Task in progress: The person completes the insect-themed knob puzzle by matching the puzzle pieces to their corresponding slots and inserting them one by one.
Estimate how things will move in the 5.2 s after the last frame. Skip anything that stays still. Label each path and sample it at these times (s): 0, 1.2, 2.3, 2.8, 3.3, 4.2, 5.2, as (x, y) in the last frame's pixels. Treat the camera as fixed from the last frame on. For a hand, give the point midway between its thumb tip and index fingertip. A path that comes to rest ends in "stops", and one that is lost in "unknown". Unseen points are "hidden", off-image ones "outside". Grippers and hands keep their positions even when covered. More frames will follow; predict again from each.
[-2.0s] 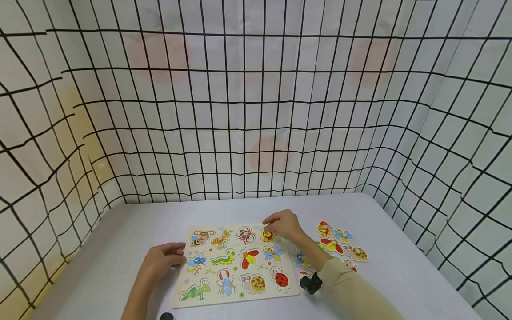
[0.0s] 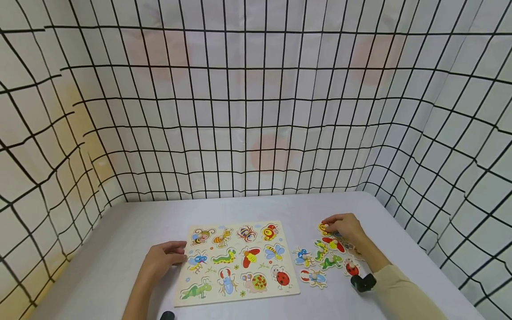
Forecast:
yellow and red bee puzzle piece: (325, 228) (320, 227) (296, 226) (281, 226) (271, 230) stops
right hand: (328, 224) (324, 222) (298, 223) (284, 223) (274, 227) (272, 230) (278, 227)

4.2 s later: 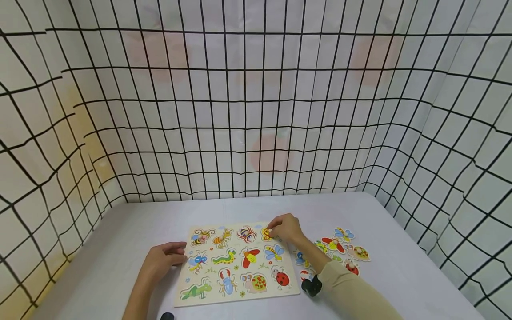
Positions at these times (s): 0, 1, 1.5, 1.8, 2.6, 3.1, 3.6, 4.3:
right hand: (272, 230) (278, 227) (295, 235) (299, 241) (304, 255) (305, 257) (305, 257) (301, 252)

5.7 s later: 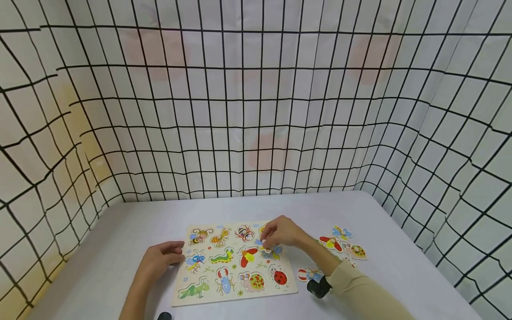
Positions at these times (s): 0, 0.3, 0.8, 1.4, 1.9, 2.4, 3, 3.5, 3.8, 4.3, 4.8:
blue dragonfly puzzle piece: (263, 244) (251, 247) (232, 250) (210, 256) (200, 260) (194, 261) stops
right hand: (266, 242) (254, 245) (235, 249) (215, 255) (205, 258) (199, 259) stops

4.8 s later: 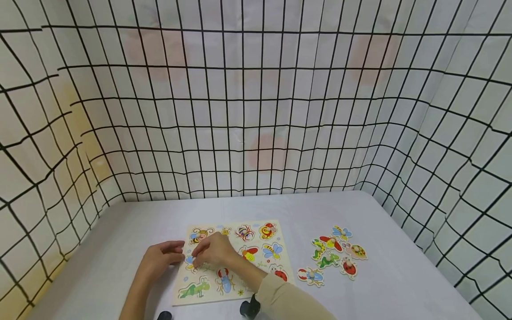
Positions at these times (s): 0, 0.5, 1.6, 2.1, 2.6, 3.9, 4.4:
green and yellow caterpillar puzzle piece: (318, 248) (318, 248) (318, 248) (318, 248) (318, 248) (317, 248) (308, 248)
right hand: (198, 258) (217, 248) (289, 232) (311, 237) (319, 245) (319, 249) (312, 244)

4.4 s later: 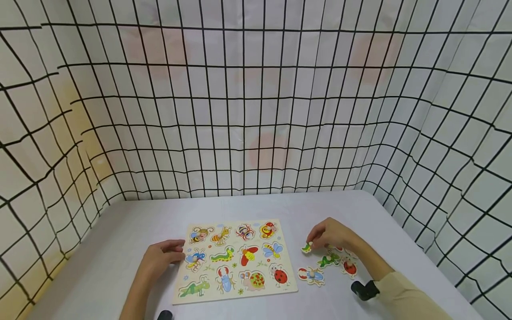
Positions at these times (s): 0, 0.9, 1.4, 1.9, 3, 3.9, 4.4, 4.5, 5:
green and yellow caterpillar puzzle piece: (308, 248) (284, 244) (265, 245) (239, 250) (221, 256) stops
right hand: (312, 243) (290, 241) (271, 242) (247, 246) (225, 255) stops

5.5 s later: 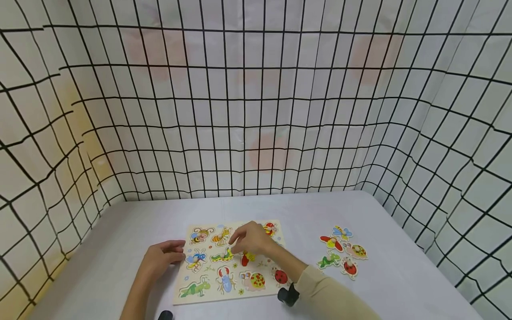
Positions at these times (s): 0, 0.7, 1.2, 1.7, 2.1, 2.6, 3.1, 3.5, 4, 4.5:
red-winged yellow firefly puzzle piece: (331, 243) (331, 243) (331, 243) (331, 243) (331, 243) (330, 243) (330, 242) (330, 242) (328, 241) (318, 238)
right hand: (235, 248) (277, 231) (301, 229) (324, 231) (332, 236) (336, 240) (335, 241) (335, 241) (332, 239) (320, 235)

